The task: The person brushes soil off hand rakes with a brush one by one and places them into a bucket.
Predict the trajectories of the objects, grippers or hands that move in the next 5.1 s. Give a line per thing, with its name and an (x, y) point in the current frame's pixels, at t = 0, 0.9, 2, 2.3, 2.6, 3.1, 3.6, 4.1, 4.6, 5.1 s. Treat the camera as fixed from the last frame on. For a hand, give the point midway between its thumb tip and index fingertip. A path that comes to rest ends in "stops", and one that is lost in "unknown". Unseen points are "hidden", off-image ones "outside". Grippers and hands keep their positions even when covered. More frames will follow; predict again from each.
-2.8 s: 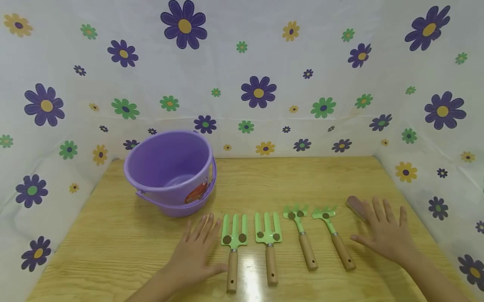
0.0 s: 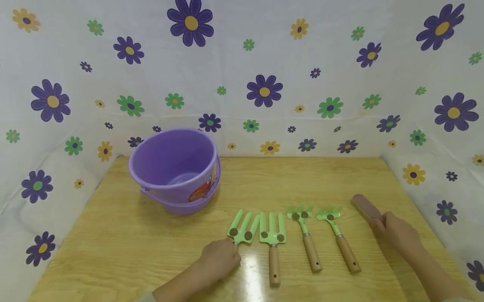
green hand rake with wooden handle: (237, 241) (236, 224) (250, 203) (250, 202) (247, 202) (246, 202) (248, 203) (246, 204) (243, 206) (242, 206)
mauve brush: (373, 214) (347, 196) (296, 183) (275, 194) (264, 197) (263, 199) (266, 198) (267, 195) (278, 185) (283, 178)
left hand: (227, 249) (223, 232) (233, 214) (233, 213) (232, 211) (231, 212) (231, 213) (229, 215) (227, 216) (225, 216)
right hand: (363, 217) (336, 200) (293, 195) (274, 202) (263, 206) (262, 210) (264, 207) (266, 205) (276, 195) (279, 188)

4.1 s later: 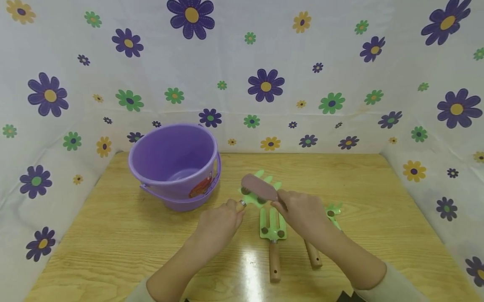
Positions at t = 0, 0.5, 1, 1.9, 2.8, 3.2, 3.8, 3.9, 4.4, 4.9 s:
green hand rake with wooden handle: (247, 200) (244, 202) (243, 202) (245, 203) (241, 205) stops
mauve brush: (268, 192) (280, 182) (284, 174) (266, 191) (260, 205) (263, 200) (273, 187) (273, 186) (281, 182) (281, 180)
right hand: (267, 202) (277, 191) (280, 184) (266, 202) (260, 216) (262, 210) (270, 196) (270, 196) (277, 192) (276, 192)

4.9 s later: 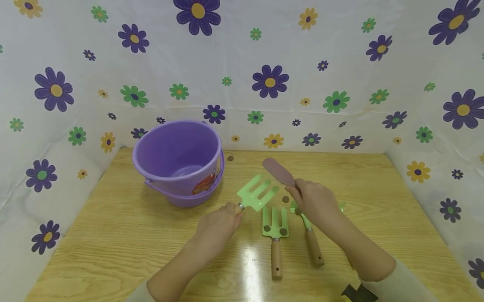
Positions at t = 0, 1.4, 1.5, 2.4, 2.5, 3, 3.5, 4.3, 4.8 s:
mauve brush: (286, 177) (267, 200) (267, 200) (275, 196) (275, 195) (280, 189) (285, 186) (294, 179) (291, 180)
right hand: (281, 190) (266, 211) (266, 211) (273, 207) (274, 207) (277, 199) (281, 197) (288, 191) (287, 193)

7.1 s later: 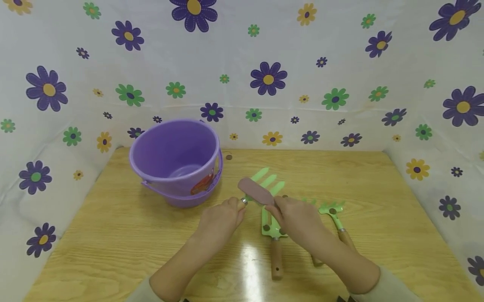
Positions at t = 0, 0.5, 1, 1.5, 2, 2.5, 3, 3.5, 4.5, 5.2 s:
green hand rake with wooden handle: (247, 199) (248, 199) (247, 200) (248, 202) (247, 202) (245, 202) (241, 200) (237, 198) (239, 202) (242, 203)
mauve brush: (264, 196) (269, 192) (276, 187) (283, 183) (296, 177) (300, 173) (296, 167) (279, 167) (254, 194) (257, 193)
right hand: (264, 207) (268, 204) (274, 198) (279, 194) (290, 189) (292, 185) (289, 179) (273, 179) (254, 201) (257, 203)

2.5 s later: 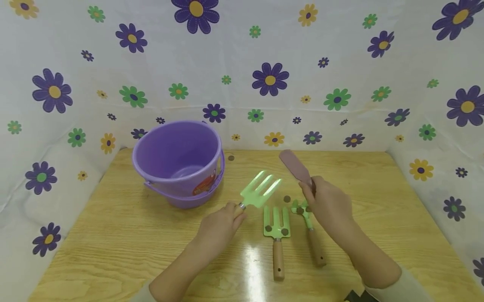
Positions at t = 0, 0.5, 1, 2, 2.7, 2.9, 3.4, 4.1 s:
mauve brush: (302, 174) (298, 167) (280, 168) (256, 194) (259, 194) (262, 192) (267, 188) (275, 183)
right hand: (294, 185) (291, 180) (275, 180) (256, 202) (259, 204) (261, 203) (266, 198) (272, 194)

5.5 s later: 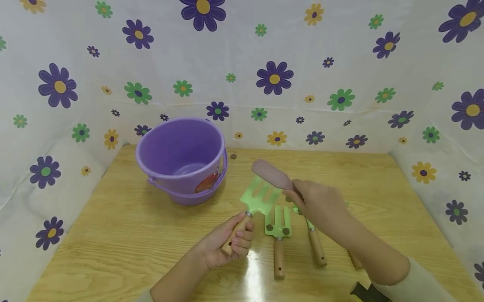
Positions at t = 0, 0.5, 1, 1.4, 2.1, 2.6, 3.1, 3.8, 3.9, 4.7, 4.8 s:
mauve brush: (281, 180) (271, 193) (267, 202) (268, 204) (270, 198) (274, 195) (277, 195) (283, 187) (284, 186) (291, 180) (291, 179)
right hand: (281, 193) (272, 202) (268, 210) (268, 212) (268, 205) (271, 200) (274, 202) (280, 197) (282, 197) (288, 191) (289, 191)

